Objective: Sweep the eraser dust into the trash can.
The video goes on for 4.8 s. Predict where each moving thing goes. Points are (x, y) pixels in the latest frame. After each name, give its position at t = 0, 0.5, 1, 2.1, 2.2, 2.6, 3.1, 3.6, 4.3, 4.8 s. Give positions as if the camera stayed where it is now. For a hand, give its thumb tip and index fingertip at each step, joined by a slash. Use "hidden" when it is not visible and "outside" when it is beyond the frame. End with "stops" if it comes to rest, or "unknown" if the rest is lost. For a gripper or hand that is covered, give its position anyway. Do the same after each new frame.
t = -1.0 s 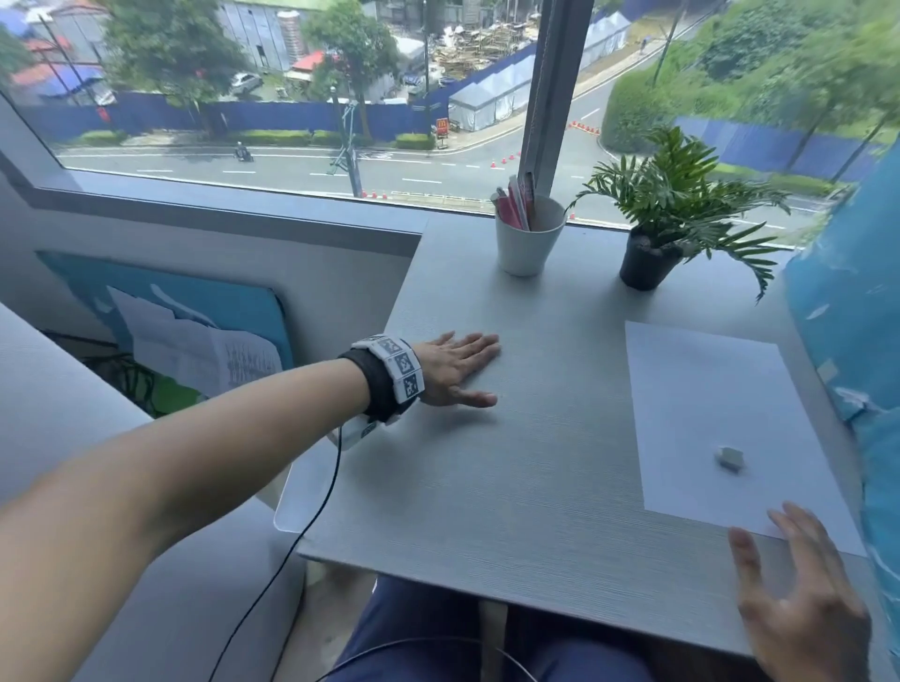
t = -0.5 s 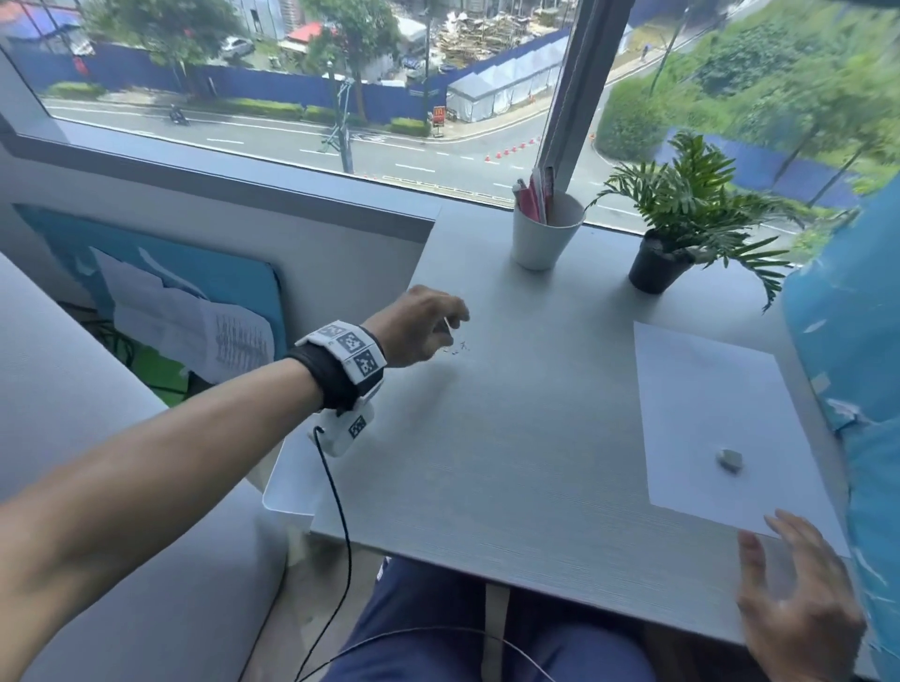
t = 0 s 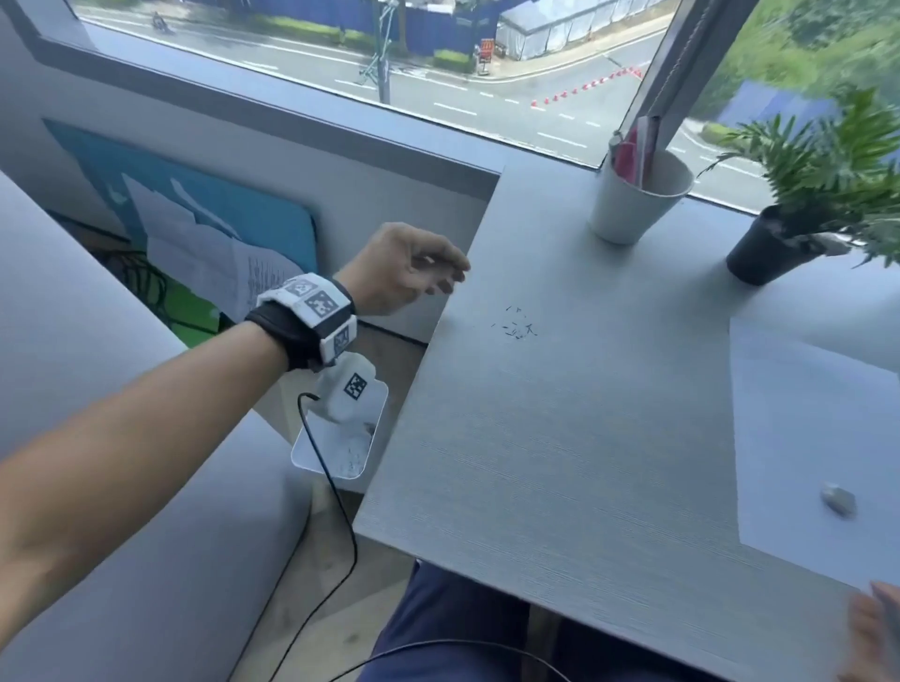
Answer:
small white trash can: (339, 433) (339, 433) hidden hidden (374, 386) (383, 370) (380, 350) (374, 363) (384, 335) (373, 351)

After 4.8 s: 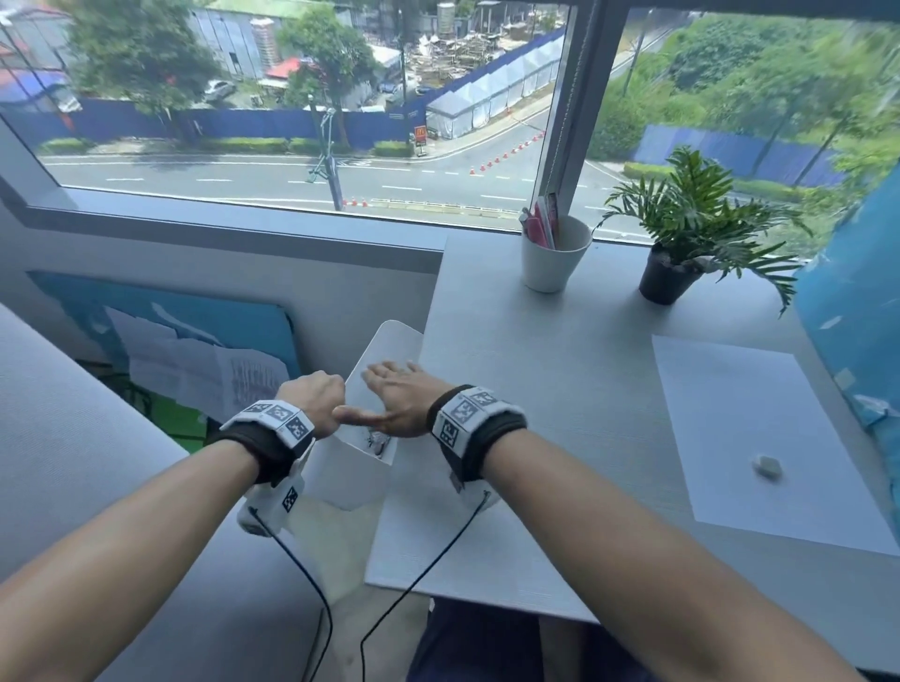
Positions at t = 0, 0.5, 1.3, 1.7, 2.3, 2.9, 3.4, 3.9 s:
small white trash can: (360, 422) (362, 441) (354, 441) (357, 419) (357, 430) hidden hidden hidden
left hand: (337, 401)/(329, 401) (332, 422)/(329, 425) (314, 422)/(311, 428) (319, 405)/(313, 411) (314, 421)/(306, 425) unknown
right hand: (343, 417)/(373, 373) (359, 472)/(400, 400) (389, 389)/(439, 340) (327, 432)/(368, 377) (308, 488)/(347, 423) unknown

